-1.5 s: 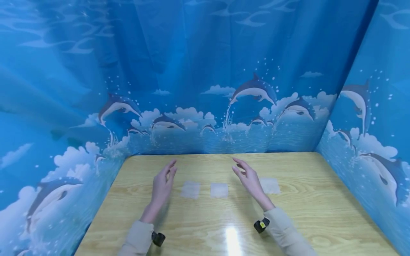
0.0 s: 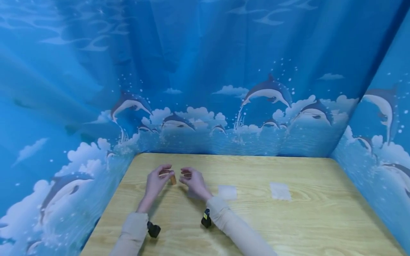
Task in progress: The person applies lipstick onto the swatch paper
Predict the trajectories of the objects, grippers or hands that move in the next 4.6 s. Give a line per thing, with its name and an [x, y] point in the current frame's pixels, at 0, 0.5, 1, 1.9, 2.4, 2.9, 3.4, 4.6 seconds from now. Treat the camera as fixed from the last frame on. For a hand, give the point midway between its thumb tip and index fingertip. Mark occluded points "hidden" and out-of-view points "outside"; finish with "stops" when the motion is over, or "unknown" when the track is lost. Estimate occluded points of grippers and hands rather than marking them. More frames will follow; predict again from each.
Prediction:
gold lipstick tube with red tip: [173, 181] [174, 180] [174, 179] [186, 174] [197, 172] [207, 172] [217, 173] [241, 188]
gold lipstick cap: [172, 174] hidden hidden hidden hidden [203, 167] [211, 168] [229, 187]
left hand: [172, 169] [173, 171] [174, 170] [184, 164] [194, 163] [203, 163] [210, 166] [227, 186]
right hand: [179, 175] [172, 179] [172, 177] [183, 172] [193, 171] [205, 170] [217, 172] [235, 188]

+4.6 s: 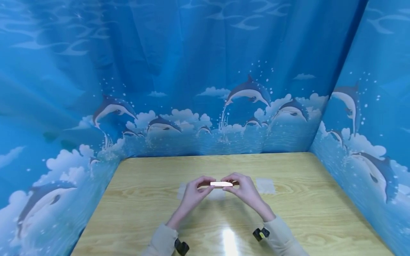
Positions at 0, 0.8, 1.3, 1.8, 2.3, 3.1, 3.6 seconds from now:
gold lipstick tube with red tip: [227, 184] [229, 191] [229, 191] [231, 190] [237, 184] stops
gold lipstick cap: [216, 184] [218, 190] [218, 191] [219, 190] [210, 184] [205, 184] [197, 183]
left hand: [214, 184] [221, 192] [222, 192] [220, 192] [214, 184] [209, 184] [199, 183]
right hand: [221, 185] [224, 192] [224, 192] [228, 191] [235, 185] stops

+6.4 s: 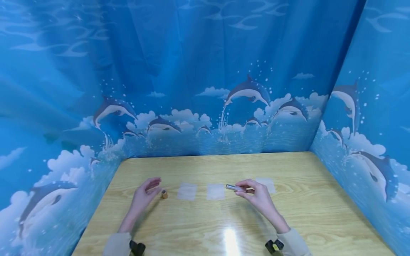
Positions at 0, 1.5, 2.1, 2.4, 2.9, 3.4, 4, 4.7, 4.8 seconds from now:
gold lipstick tube with red tip: [236, 188] [231, 188] [225, 184] [223, 183] stops
left hand: [160, 182] [185, 173] [205, 177] [216, 180] [221, 180] [223, 180] [223, 181] stops
right hand: [235, 189] [231, 188] [226, 186] [224, 186] [222, 186] [221, 188] stops

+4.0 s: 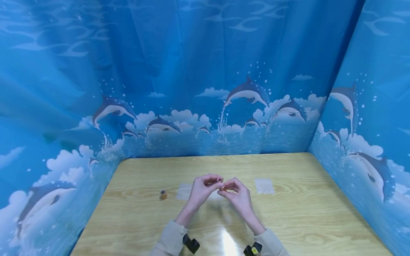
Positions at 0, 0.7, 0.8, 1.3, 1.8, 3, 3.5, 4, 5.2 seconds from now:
gold lipstick tube with red tip: [222, 185] [221, 186] [221, 186] [223, 185] [223, 185] [223, 185] [223, 183] [223, 182] [227, 178]
left hand: [222, 181] [223, 184] [223, 184] [224, 181] [224, 182] [225, 182] [225, 179] [225, 178] [208, 176]
right hand: [220, 189] [221, 191] [221, 190] [221, 188] [221, 189] [222, 190] [224, 187] [224, 186] [228, 181]

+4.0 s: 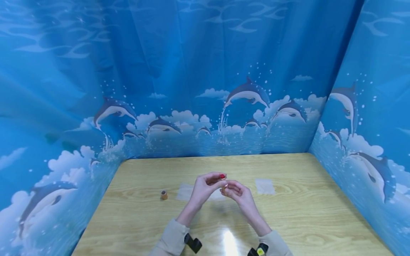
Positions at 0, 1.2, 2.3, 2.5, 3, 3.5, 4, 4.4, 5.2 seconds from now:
gold lipstick tube with red tip: [224, 182] [227, 178] [222, 180] [221, 180] [217, 179] [215, 178] [210, 176] [207, 175] [194, 178]
left hand: [225, 178] [208, 176] [191, 197] [190, 202] [189, 207] [189, 208] unknown
right hand: [224, 186] [229, 182] [224, 180] [223, 180] [219, 178] [217, 176] [211, 175] [207, 172] [194, 174]

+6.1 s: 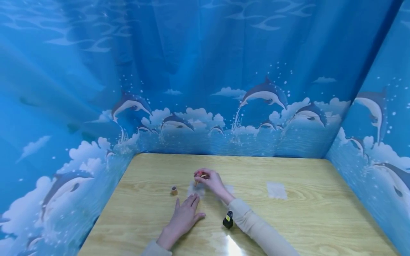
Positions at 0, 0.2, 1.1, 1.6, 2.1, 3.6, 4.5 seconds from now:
right hand: [194, 176] [191, 178] [188, 182] [189, 182] [190, 181] [196, 181] [199, 180]

